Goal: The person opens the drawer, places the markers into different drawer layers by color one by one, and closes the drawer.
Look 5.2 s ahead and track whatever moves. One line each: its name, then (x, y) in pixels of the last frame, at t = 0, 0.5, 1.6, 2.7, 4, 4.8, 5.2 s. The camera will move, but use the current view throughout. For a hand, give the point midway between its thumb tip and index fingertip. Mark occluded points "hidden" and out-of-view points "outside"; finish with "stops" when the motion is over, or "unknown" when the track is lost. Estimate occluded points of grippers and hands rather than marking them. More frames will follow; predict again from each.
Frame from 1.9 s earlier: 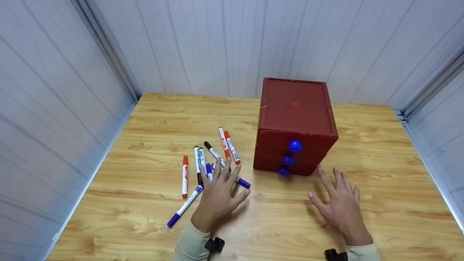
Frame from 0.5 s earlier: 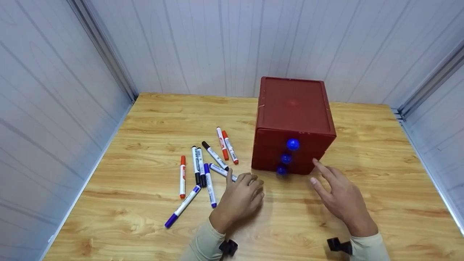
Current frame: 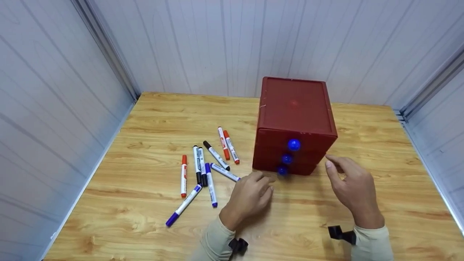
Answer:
red top drawer with blue knob: (295, 141) (295, 141) (295, 141) (295, 143) (296, 149) (296, 151) (297, 153)
left hand: (270, 182) (278, 178) (288, 152) (297, 152) (300, 156) (299, 163) (299, 167)
right hand: (325, 160) (337, 142) (327, 134) (334, 135) (331, 129) stops

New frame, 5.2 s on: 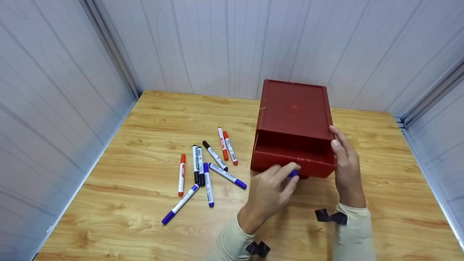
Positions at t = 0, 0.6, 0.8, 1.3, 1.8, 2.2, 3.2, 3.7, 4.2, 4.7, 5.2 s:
red top drawer with blue knob: (294, 156) (295, 157) (294, 157) (294, 158) (294, 160) (294, 162) (295, 164) (294, 167) stops
left hand: (296, 170) (296, 174) (294, 172) (295, 174) (294, 180) (294, 184) (292, 192) (291, 199) (289, 205) (287, 208) (260, 203)

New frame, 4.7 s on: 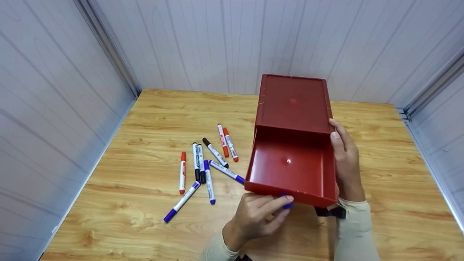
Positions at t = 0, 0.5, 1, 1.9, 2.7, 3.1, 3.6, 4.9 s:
left hand: (287, 204) (260, 200) (240, 188) (243, 187) (243, 185) (242, 182) (236, 177) (192, 176)

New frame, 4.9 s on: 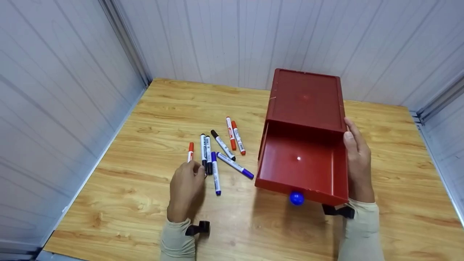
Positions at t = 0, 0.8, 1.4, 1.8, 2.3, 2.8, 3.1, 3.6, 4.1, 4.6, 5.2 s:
white marker with blue cap: hidden (191, 189) (202, 179) (202, 178) (204, 173) (210, 165) (216, 165) (220, 160) (219, 151) (218, 148) (242, 137)
left hand: (199, 167) (199, 174) (208, 165) (206, 170) (206, 163) (209, 156) (213, 156) (215, 155) (210, 147) (203, 142) (225, 130)

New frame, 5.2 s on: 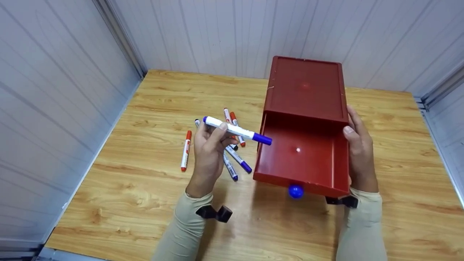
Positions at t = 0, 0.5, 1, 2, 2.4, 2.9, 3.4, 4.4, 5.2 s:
white marker with blue cap: (238, 130) (253, 135) (266, 141) (287, 155) (293, 160) (295, 164) (298, 165) hidden hidden
left hand: (221, 123) (244, 118) (267, 123) (295, 150) (297, 160) (299, 164) (302, 165) (301, 160) (252, 128)

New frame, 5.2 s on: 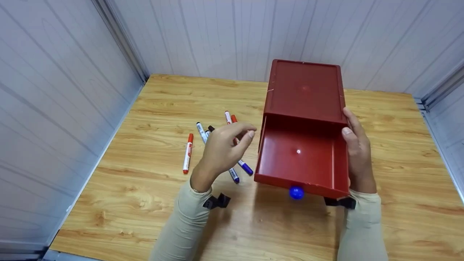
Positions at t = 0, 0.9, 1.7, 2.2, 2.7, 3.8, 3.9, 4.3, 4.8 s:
white marker with blue cap: (232, 172) (232, 172) (232, 172) (226, 169) (224, 170) (223, 163) (222, 163) (216, 162) (210, 164)
left hand: (252, 130) (237, 157) (238, 174) (235, 175) (232, 173) (227, 163) (227, 158) (226, 154) (226, 154)

